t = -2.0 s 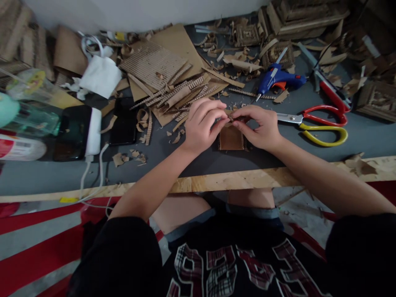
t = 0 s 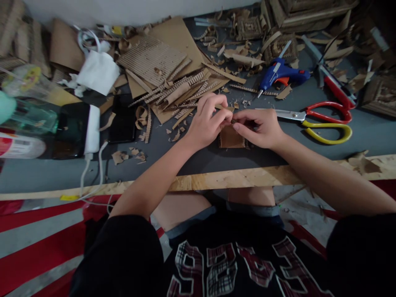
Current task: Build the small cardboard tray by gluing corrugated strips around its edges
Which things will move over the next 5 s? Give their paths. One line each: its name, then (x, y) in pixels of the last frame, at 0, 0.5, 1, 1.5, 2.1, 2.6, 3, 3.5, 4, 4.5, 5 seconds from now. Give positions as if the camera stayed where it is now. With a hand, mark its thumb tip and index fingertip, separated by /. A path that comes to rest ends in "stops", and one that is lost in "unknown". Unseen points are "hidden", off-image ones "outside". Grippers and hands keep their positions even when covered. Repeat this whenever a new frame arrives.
left hand: (233, 124)/(226, 120) (231, 126)/(223, 118) (231, 126)/(223, 118) (229, 123)/(224, 117) (228, 121)/(226, 114) (228, 120)/(227, 113) (229, 119)/(225, 118) (230, 122)/(226, 118) (229, 126)/(227, 119) (217, 108)/(220, 79) (228, 113)/(230, 106)
right hand: (234, 126)/(230, 125) (233, 124)/(226, 123) (233, 121)/(225, 120) (232, 121)/(225, 121) (233, 116)/(230, 121) (234, 116)/(230, 120) (234, 120)/(228, 121) (233, 120)/(229, 122) (233, 118)/(229, 122) (237, 114)/(230, 104) (235, 114)/(230, 114)

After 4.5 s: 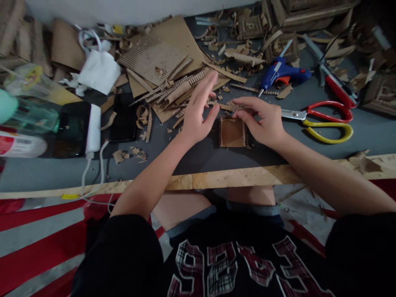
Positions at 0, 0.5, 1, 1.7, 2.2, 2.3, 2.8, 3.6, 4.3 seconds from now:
left hand: (218, 107)/(222, 77) (229, 112)/(231, 105) (228, 116)/(229, 104) (223, 119)/(226, 116) (222, 122)/(228, 118) (225, 122)/(230, 119) (227, 114)/(230, 107) (228, 119)/(230, 110) (226, 120)/(229, 117)
right hand: (238, 113)/(231, 103) (236, 113)/(231, 113) (235, 116)/(231, 118) (238, 117)/(237, 119) (239, 121)/(231, 118) (240, 121)/(231, 120) (238, 116)/(234, 106) (237, 123)/(231, 111) (235, 120)/(232, 121)

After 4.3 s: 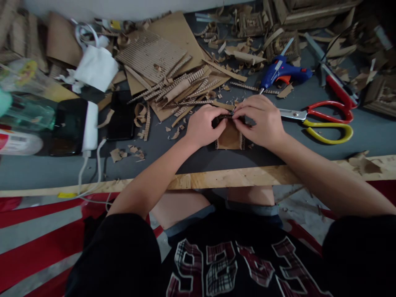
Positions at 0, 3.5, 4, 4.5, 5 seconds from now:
scissors with red and yellow handles: (306, 117) (307, 115) (312, 120) (300, 128) (283, 139)
short corrugated cardboard strip: hidden (214, 98) (206, 93) (205, 97) (222, 109)
left hand: (225, 119)/(228, 116) (219, 96)/(217, 101) (217, 97)/(212, 105) (219, 100)/(216, 104) (234, 115)/(230, 124)
right hand: (234, 119)/(231, 120) (326, 131)/(320, 111) (309, 140)/(322, 139) unknown

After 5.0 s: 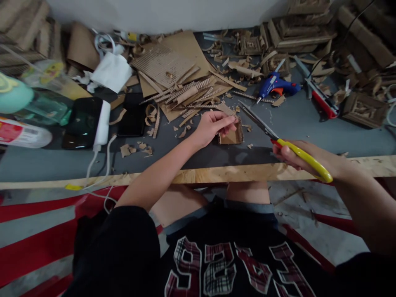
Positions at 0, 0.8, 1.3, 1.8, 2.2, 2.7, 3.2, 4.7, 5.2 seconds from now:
scissors with red and yellow handles: (277, 139) (258, 138) (256, 140) (260, 142) (257, 142) (259, 145) (260, 144) (281, 128) (288, 123)
short corrugated cardboard strip: (228, 111) (223, 109) (224, 109) (222, 110) (222, 109) (223, 111) (224, 115) (227, 112) (219, 107)
left hand: (238, 116)/(233, 125) (236, 110)/(227, 122) (235, 109)/(229, 121) (232, 109)/(230, 119) (232, 108)/(227, 124) (230, 105)/(221, 119) (230, 112)/(226, 124) (229, 106)/(222, 115) (224, 101)/(219, 110)
right hand: (277, 150)/(282, 158) (261, 150)/(262, 157) (258, 152)/(260, 158) (261, 154)/(266, 161) (252, 152)/(268, 162) (252, 151)/(272, 164) (253, 155)/(269, 164) (267, 133)/(289, 137) (275, 132)/(294, 124)

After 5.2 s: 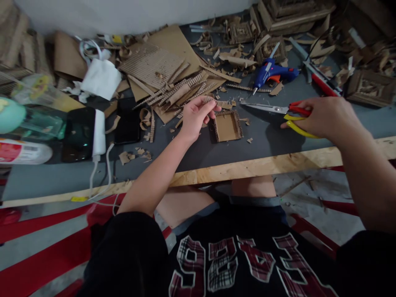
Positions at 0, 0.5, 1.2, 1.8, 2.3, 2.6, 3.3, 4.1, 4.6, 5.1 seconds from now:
scissors with red and yellow handles: (288, 112) (278, 118) (255, 132) (261, 137) (256, 138) (262, 137) (250, 137) (251, 138) (251, 136) (248, 138)
short corrugated cardboard strip: (213, 103) (224, 112) (227, 115) (229, 116) (229, 119) (225, 117) stops
left hand: (218, 96)/(214, 106) (227, 109)/(223, 120) (232, 108)/(223, 123) (233, 109)/(222, 122) (231, 117)/(225, 125) (229, 111)/(222, 123) (227, 106)/(221, 123) (227, 103)/(219, 122) (225, 102)/(219, 120) (226, 106)/(221, 123)

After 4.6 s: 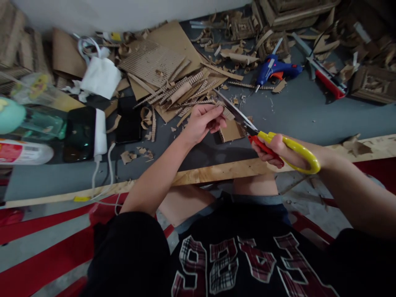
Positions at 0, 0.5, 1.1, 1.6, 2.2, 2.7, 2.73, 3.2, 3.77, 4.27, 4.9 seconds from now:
scissors with red and yellow handles: (257, 134) (253, 137) (272, 117) (297, 105) (297, 105) (297, 105) (297, 105) (297, 105) (297, 105) (297, 105) (304, 111)
short corrugated cardboard strip: (226, 112) (227, 115) (222, 106) (224, 105) (207, 93) (228, 102) (228, 103) (228, 105) (230, 98) (223, 107) (229, 105)
left hand: (228, 100)/(222, 118) (229, 104)/(224, 122) (224, 98)/(221, 108) (223, 99)/(219, 105) (205, 88)/(209, 94) (221, 105)/(219, 97) (222, 105)/(220, 99) (224, 102)/(220, 104) (230, 109)/(229, 90) (218, 94)/(222, 100) (228, 102)/(229, 105)
right hand: (263, 136)/(262, 155) (246, 145)/(265, 156) (261, 131)/(282, 129) (282, 106)/(285, 99) (239, 101)/(239, 100) (236, 106)/(235, 100) (235, 106)/(235, 101) (234, 106)/(232, 100) (236, 99)/(234, 96) (302, 107)/(298, 102) (314, 126)/(320, 116)

